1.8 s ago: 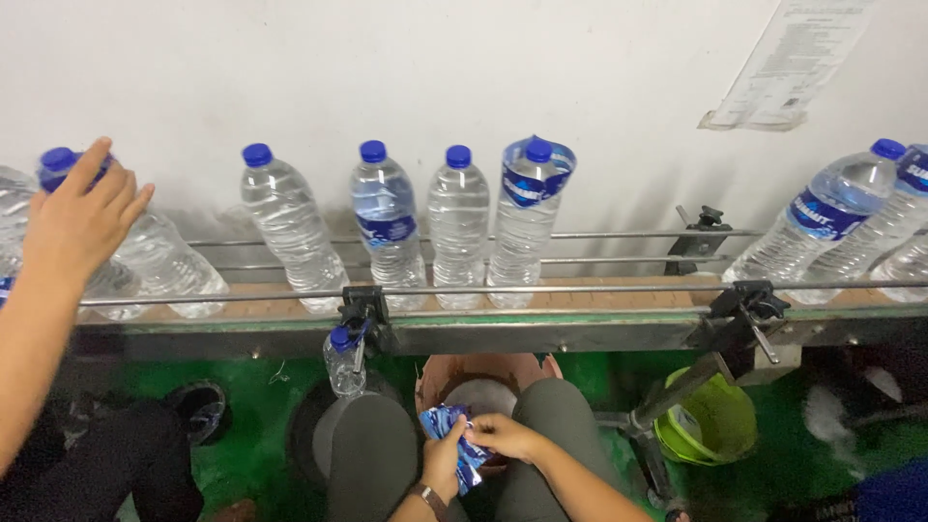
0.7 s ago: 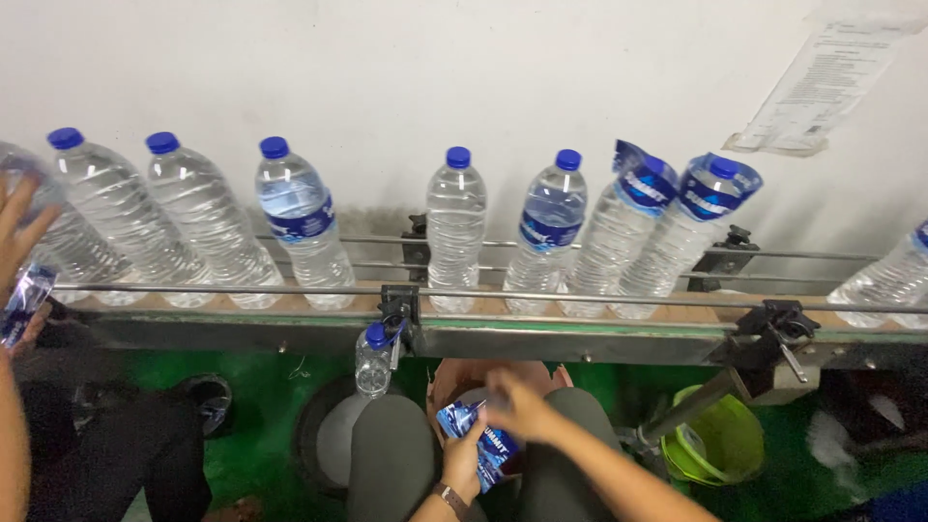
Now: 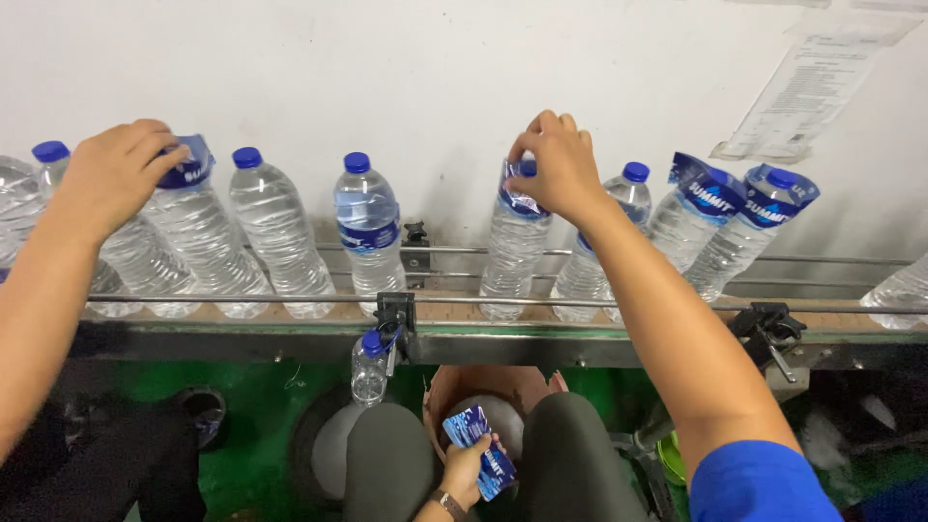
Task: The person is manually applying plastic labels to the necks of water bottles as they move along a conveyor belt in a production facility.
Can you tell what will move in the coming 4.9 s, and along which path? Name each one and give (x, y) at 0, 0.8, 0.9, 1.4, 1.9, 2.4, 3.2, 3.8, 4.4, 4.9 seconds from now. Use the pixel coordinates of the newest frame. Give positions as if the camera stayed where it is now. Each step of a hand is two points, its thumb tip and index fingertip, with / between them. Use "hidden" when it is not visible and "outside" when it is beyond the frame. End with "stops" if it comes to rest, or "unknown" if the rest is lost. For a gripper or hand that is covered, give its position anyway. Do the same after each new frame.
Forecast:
blue label sleeve: (522, 193) (609, 218) (620, 220) (715, 239) stops
blue label sleeve: hidden hidden hidden hidden (505, 438) (641, 148) (637, 225) (673, 239) (799, 228) (799, 228)
blue label sleeve: hidden hidden hidden hidden hidden hidden hidden hidden (600, 281) (686, 183)
right hand: (508, 186)/(514, 165) (573, 234)/(661, 180) (584, 235)/(673, 174) (634, 272)/(729, 231) (489, 436)/(485, 419) (590, 169)/(591, 161) (600, 225)/(688, 182) (632, 256)/(727, 226) (565, 323)/(562, 320) (647, 190)/(692, 157)

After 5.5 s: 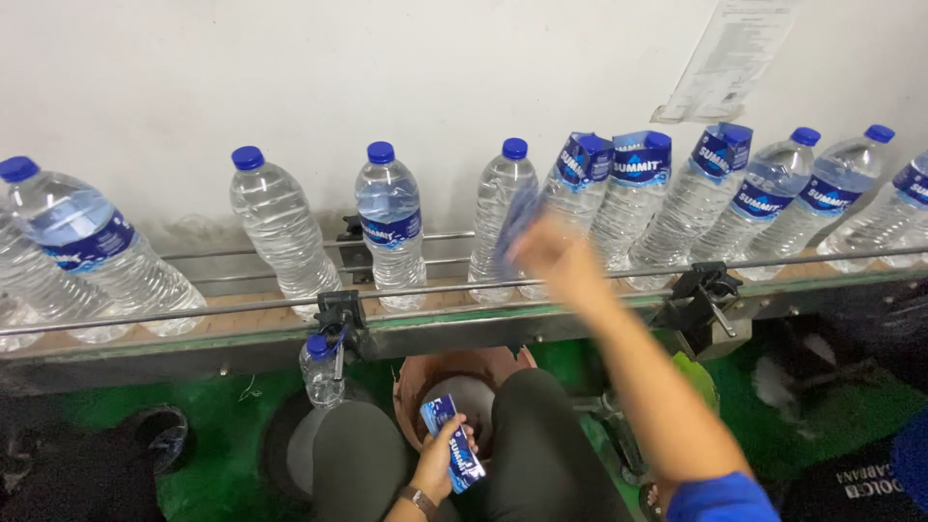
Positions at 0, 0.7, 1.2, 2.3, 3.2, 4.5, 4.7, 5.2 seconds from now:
blue label sleeve: (519, 225) (586, 161) (881, 178) stops
blue label sleeve: hidden hidden hidden (556, 170) (638, 215) (789, 189) stops
blue label sleeve: hidden hidden hidden hidden hidden (587, 157) (597, 165) (631, 207)
left hand: (460, 415)/(465, 418) (458, 423)/(457, 426) (454, 413)/(452, 417) (453, 423)/(452, 424) (458, 416)/(457, 420) (455, 424)/(448, 426) stops
right hand: (521, 256)/(514, 257) (565, 181)/(633, 115) (583, 259)/(666, 233) (541, 181)/(585, 109) (600, 229)/(694, 195) (540, 186)/(632, 110) (543, 193)/(641, 134) (587, 212)/(685, 169)

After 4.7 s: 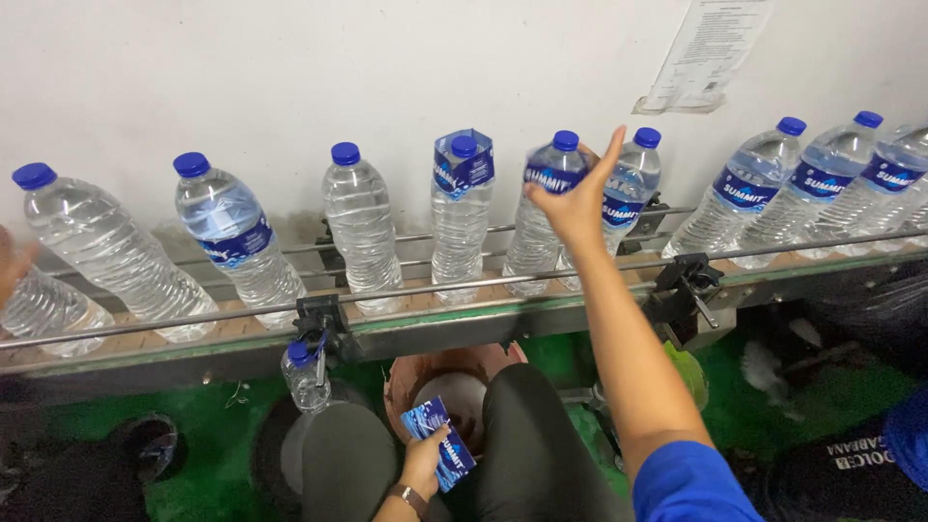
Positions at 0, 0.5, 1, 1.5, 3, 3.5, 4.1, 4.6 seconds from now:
blue label sleeve: (554, 174) (600, 210) (919, 142) stops
blue label sleeve: hidden hidden (449, 421) (579, 112) (714, 183) stops
blue label sleeve: hidden hidden hidden hidden (463, 416) (555, 149) (602, 167) (649, 188)
right hand: (524, 191)/(621, 129) (570, 209)/(666, 163) (448, 430)/(450, 429) (546, 149)/(561, 149) (448, 418)/(456, 426) (537, 167)/(551, 161) (572, 180)/(641, 131) (614, 193)/(700, 159)

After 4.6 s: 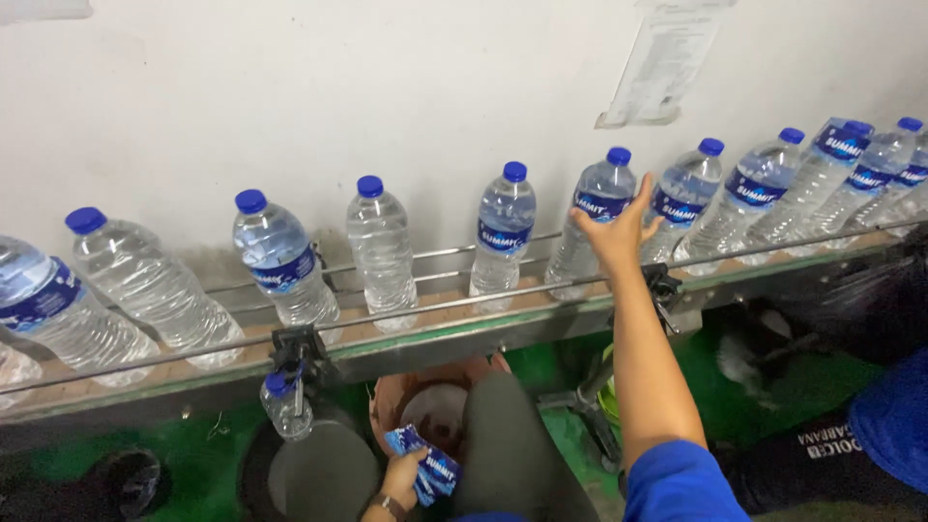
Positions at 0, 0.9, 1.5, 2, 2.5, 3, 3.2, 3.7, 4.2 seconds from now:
stack of blue labels: (423, 463) (408, 417) (284, 287) (381, 428) (394, 438) (402, 448) (414, 449) (419, 454) (413, 440)
blue label sleeve: (600, 207) (711, 186) stops
blue label sleeve: hidden (421, 391) (513, 199) (638, 169) stops
blue label sleeve: hidden hidden hidden hidden (462, 212) (472, 191) (488, 191) (541, 220) (654, 193)
left hand: (426, 445)/(426, 444) (425, 394)/(422, 398) (332, 280)/(280, 271) (389, 399)/(384, 397) (399, 403)/(405, 399) (411, 419)/(401, 411) (424, 420)/(413, 414) (428, 422)/(418, 413) (422, 409)/(380, 393)
right hand: (572, 209)/(649, 174) (448, 393)/(454, 396) (510, 211)/(530, 153) (542, 246)/(616, 214) (467, 251)/(470, 252) (473, 201)/(504, 130) (477, 216)/(535, 138) (520, 220)/(612, 164) (423, 422)/(409, 409)

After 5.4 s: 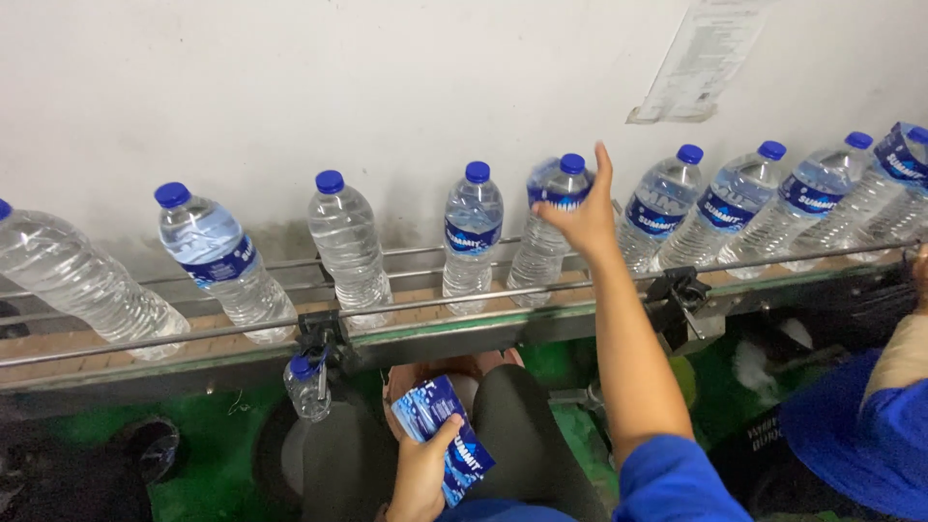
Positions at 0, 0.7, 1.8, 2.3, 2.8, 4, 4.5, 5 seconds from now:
stack of blue labels: (444, 438) (422, 432) (439, 443) (409, 442) (423, 445) (410, 455) (398, 447) (413, 459)
blue label sleeve: (558, 188) (733, 209) (733, 209) (733, 209) (733, 209) hidden hidden hidden
blue label sleeve: hidden (459, 401) (558, 175) (633, 180) (633, 180) (633, 180) (633, 180) hidden
blue label sleeve: hidden hidden hidden (439, 408) (385, 207) (683, 237) stops
blue label sleeve: hidden hidden hidden hidden hidden (426, 452) (426, 439) (418, 411)
left hand: (454, 414)/(439, 405) (423, 400)/(419, 389) (447, 416)/(433, 410) (415, 409)/(414, 397) (430, 420)/(439, 412) (421, 438)/(416, 431) (416, 424)/(413, 434) (421, 421)/(430, 433)
right hand: (530, 206)/(600, 143) (453, 405)/(455, 403) (558, 177)/(606, 147) (465, 419)/(453, 413) (385, 216)/(394, 182) (429, 441)/(430, 395) (421, 418)/(420, 400) (423, 401)/(433, 410)

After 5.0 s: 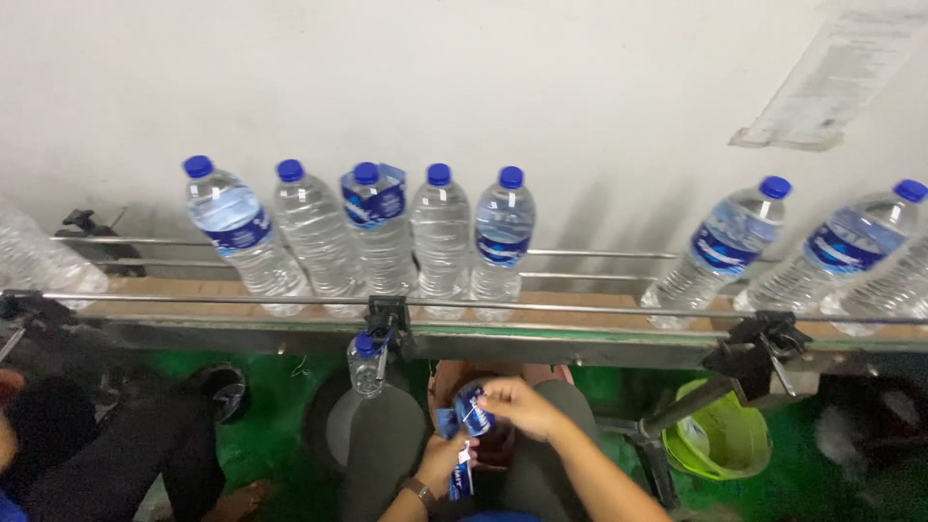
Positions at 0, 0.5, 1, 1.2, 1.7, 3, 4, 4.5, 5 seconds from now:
stack of blue labels: (455, 455) (460, 454) (462, 452) (460, 454) (460, 451) (484, 437) (475, 433) (476, 449) (473, 453)
blue label sleeve: (473, 410) (505, 207) (572, 218) (599, 243) (648, 254) outside stops
blue label sleeve: hidden hidden hidden hidden hidden (724, 221) (870, 288) stops
blue label sleeve: hidden hidden hidden hidden hidden hidden (500, 428) (478, 157) (519, 208)
left hand: (469, 420)/(475, 433) (468, 437)/(472, 435) (470, 436)/(464, 435) (469, 437)/(466, 434) (470, 436)/(468, 433) (501, 422)/(492, 415) (487, 405)/(489, 407) (485, 431)/(484, 420) (480, 435)/(478, 436)
right hand: (477, 402)/(485, 412) (493, 211)/(499, 190) (533, 223)/(621, 170) (554, 236)/(662, 185) (605, 249)/(708, 201) (640, 211)/(660, 173) (494, 432)/(487, 413) (464, 190)/(477, 189) (495, 234)/(554, 155)

